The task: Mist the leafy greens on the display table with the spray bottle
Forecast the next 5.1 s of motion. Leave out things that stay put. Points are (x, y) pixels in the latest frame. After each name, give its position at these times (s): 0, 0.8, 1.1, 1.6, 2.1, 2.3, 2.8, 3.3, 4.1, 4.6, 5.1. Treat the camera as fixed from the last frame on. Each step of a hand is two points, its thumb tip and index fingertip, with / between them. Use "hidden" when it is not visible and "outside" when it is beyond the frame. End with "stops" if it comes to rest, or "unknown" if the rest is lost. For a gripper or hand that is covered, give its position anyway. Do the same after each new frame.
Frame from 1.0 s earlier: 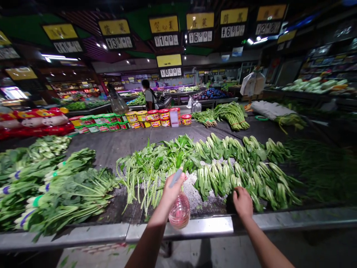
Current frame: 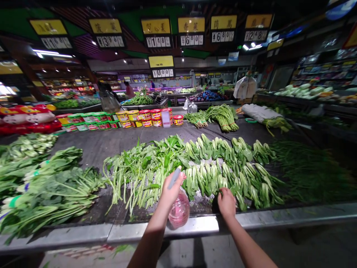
pink spray bottle with grey nozzle: (178, 206) (186, 214) (190, 211) (190, 215) (185, 230) (184, 236) (185, 240) (186, 244) (196, 224) (198, 223) (205, 207)
left hand: (184, 174)/(186, 176) (196, 179)/(196, 186) (200, 178)/(200, 182) (199, 183)/(199, 185) (200, 195)/(200, 195) (200, 197)/(201, 196) (200, 201)/(200, 199) (202, 203)/(203, 204) (204, 191)/(204, 186) (208, 187)/(206, 182) (217, 177)/(217, 181)
right hand: (222, 194)/(220, 190) (223, 194)/(219, 191) (223, 193)/(219, 191) (223, 193)/(219, 190) (236, 190)/(233, 186) (246, 193)/(245, 193) (246, 196)/(247, 195) (247, 197)/(246, 196) (247, 197)/(246, 196) (246, 196)/(245, 195) (246, 196)/(244, 193)

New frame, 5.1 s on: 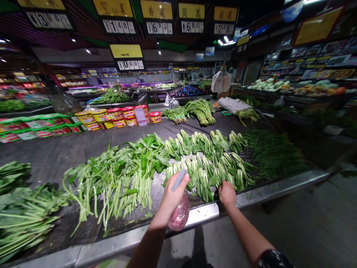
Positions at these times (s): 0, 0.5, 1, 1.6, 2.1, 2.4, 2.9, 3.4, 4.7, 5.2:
pink spray bottle with grey nozzle: (179, 209) (178, 210) (168, 218) (155, 243) (180, 229) (193, 229) (217, 214) (234, 206) (242, 180) (250, 178)
left hand: (190, 176)/(191, 179) (187, 179)/(189, 175) (177, 187)/(181, 191) (174, 205)/(173, 217) (192, 193)/(194, 198) (203, 191)/(202, 192) (220, 183)/(220, 189) (233, 175)/(231, 179) (246, 153)/(242, 161) (252, 153)/(249, 162)
right hand: (223, 186)/(222, 183) (223, 186)/(222, 183) (224, 187)/(223, 184) (225, 187)/(224, 184) (227, 183)/(224, 176) (246, 179)/(243, 172) (255, 173)/(251, 168) (249, 170)/(248, 169) (252, 170)/(249, 168) (253, 171)/(250, 169)

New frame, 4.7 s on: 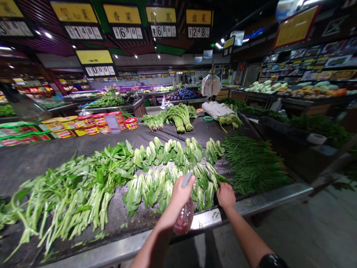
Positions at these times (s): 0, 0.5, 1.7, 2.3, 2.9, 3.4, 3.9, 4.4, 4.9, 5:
pink spray bottle with grey nozzle: (184, 212) (187, 213) (178, 238) (167, 255) (165, 261) (167, 262) outside (168, 262) (174, 221) (176, 219)
left hand: (195, 176)/(193, 185) (197, 179)/(195, 188) (190, 193)/(191, 204) (184, 209)/(184, 220) (180, 213)/(180, 222) (180, 214)/(181, 221) (184, 216)/(183, 230) (184, 216)/(185, 225) (182, 185)/(185, 188) (181, 183)/(184, 186)
right hand: (221, 188)/(220, 185) (222, 189)/(221, 186) (224, 191)/(222, 186) (225, 191)/(224, 185) (226, 191)/(225, 184) (227, 190)/(225, 182) (231, 190)/(229, 184) (227, 188)/(227, 184) (222, 187)/(223, 189) (223, 188)/(223, 189)

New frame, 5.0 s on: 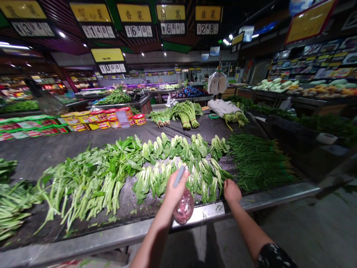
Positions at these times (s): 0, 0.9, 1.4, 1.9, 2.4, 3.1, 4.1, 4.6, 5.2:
pink spray bottle with grey nozzle: (183, 203) (183, 209) (185, 211) (180, 213) (175, 225) (162, 228) (153, 220) (152, 224) (153, 236)
left hand: (188, 172)/(191, 175) (192, 177)/(193, 183) (195, 177)/(195, 185) (188, 181)/(189, 184) (185, 187)/(186, 193) (168, 188)/(169, 190) (154, 185)/(157, 186) (152, 186)/(155, 182) (159, 196)/(164, 196)

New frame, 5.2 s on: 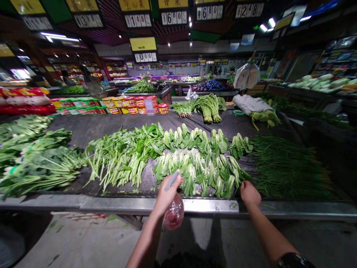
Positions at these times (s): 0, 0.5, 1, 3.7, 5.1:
pink spray bottle with grey nozzle: (173, 208) (173, 220) (180, 228) (131, 209) (127, 194)
left hand: (181, 177)/(183, 178) (185, 186)/(186, 192) (196, 193)/(197, 198) (147, 179)/(151, 181) (137, 165)/(141, 162)
right hand: (243, 183)/(243, 185) (244, 183)/(244, 185) (244, 183)/(244, 185) (200, 182)/(199, 178) (199, 182)/(199, 178)

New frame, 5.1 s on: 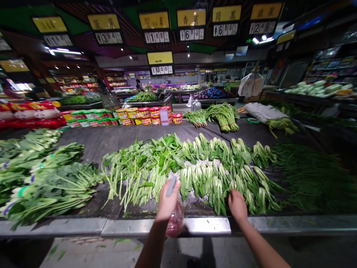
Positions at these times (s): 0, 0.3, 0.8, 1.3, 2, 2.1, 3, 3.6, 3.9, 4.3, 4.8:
pink spray bottle with grey nozzle: (175, 215) (172, 219) (166, 226) (159, 237) (150, 253) (151, 255) (154, 255) (148, 257) (148, 258) (148, 260) (151, 229)
left hand: (180, 182)/(179, 176) (178, 185)/(179, 184) (174, 190)/(176, 193) (168, 198)/(171, 201) (166, 208)/(167, 214) (167, 209)/(169, 215) (176, 214)/(179, 214) (168, 220)/(173, 215) (170, 222)/(172, 228) (171, 221)/(174, 224) (167, 199)/(171, 196)
right hand: (231, 195)/(229, 190) (231, 196)/(229, 191) (231, 196)/(229, 192) (232, 197)/(229, 193) (224, 196)/(223, 192) (224, 197)/(223, 194) stops

